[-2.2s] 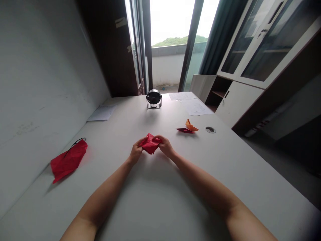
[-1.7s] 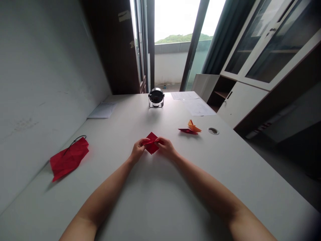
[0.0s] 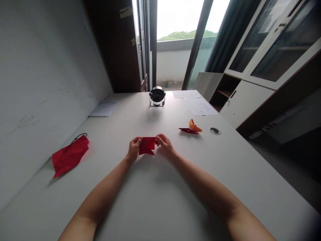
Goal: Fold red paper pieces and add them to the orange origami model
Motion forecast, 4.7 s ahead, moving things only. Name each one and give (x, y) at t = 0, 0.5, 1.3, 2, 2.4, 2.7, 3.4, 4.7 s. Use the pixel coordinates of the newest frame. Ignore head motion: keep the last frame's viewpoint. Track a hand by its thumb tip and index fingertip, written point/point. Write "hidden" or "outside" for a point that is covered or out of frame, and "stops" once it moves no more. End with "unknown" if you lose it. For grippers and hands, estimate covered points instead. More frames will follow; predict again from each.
small folded red paper: (147, 145) (149, 138) (151, 144) (153, 145) (155, 147) (152, 143) (151, 139) (149, 146)
left hand: (142, 138)/(144, 140) (141, 138)/(142, 138) (148, 144)/(149, 138) (150, 145)/(151, 144) (150, 144)/(151, 148) (146, 141)/(150, 147) (147, 141)/(150, 143) (146, 141)/(147, 143)
right hand: (157, 138)/(156, 140) (152, 146)/(152, 137) (151, 144)/(150, 145) (153, 142)/(154, 145) (155, 140)/(157, 147) (154, 141)/(155, 145) (157, 139)/(160, 144) (156, 140)/(160, 146)

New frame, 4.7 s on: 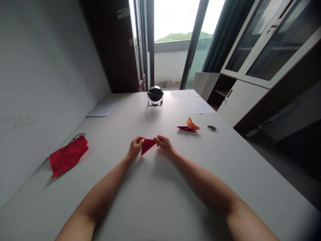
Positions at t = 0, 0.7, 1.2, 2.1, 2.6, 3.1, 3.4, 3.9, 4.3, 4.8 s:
left hand: (144, 139)/(146, 141) (146, 140)/(147, 142) (144, 139)/(146, 139) (148, 141)/(148, 138) (147, 145)/(147, 140) (147, 142)/(148, 139) (145, 141)/(146, 135) (144, 139)/(146, 137) stops
right hand: (155, 138)/(158, 144) (157, 136)/(158, 143) (153, 142)/(152, 144) (153, 143)/(152, 141) (157, 141)/(157, 141) (155, 141)/(155, 141) (154, 141)/(152, 141) stops

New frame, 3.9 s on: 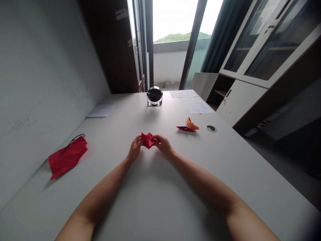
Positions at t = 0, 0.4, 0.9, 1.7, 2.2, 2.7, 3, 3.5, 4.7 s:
left hand: (143, 139)/(146, 137) (143, 140)/(143, 135) (143, 140)/(143, 137) (148, 143)/(147, 138) (149, 145)/(152, 139) (149, 146)/(149, 135) (150, 145)/(150, 136) (150, 145)/(151, 137) (145, 140)/(147, 136)
right hand: (155, 142)/(152, 140) (154, 143)/(151, 141) (154, 142)/(151, 141) (153, 142)/(149, 139) (155, 141)/(150, 137) (155, 143)/(150, 140) (154, 144)/(150, 142) (152, 146)/(154, 146) (154, 142)/(153, 141)

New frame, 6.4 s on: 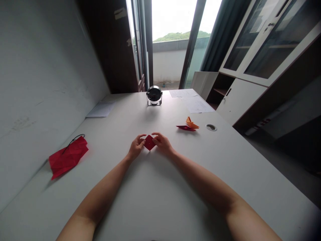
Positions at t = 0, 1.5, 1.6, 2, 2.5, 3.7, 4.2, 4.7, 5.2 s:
left hand: (146, 140)/(146, 136) (143, 138)/(144, 139) (143, 138)/(144, 139) (144, 139)/(145, 139) (147, 141)/(147, 140) (148, 144)/(148, 144) stops
right hand: (153, 140)/(151, 137) (153, 140)/(153, 140) (153, 140)/(152, 140) (152, 140)/(150, 137) (154, 141)/(153, 142) (153, 142)/(154, 143) (155, 142)/(155, 143) (151, 144)/(152, 144) (152, 144)/(151, 144)

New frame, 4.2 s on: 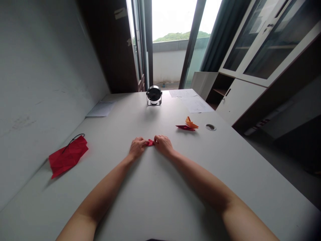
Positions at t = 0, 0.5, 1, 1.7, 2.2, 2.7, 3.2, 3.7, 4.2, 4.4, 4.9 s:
right hand: (154, 141)/(155, 142) (151, 144)/(151, 144) (151, 143)/(151, 144) (152, 143)/(149, 142) (157, 142)/(156, 143) (155, 143)/(155, 145) (155, 144)/(152, 146) (154, 145)/(150, 145) (151, 149)/(145, 148) stops

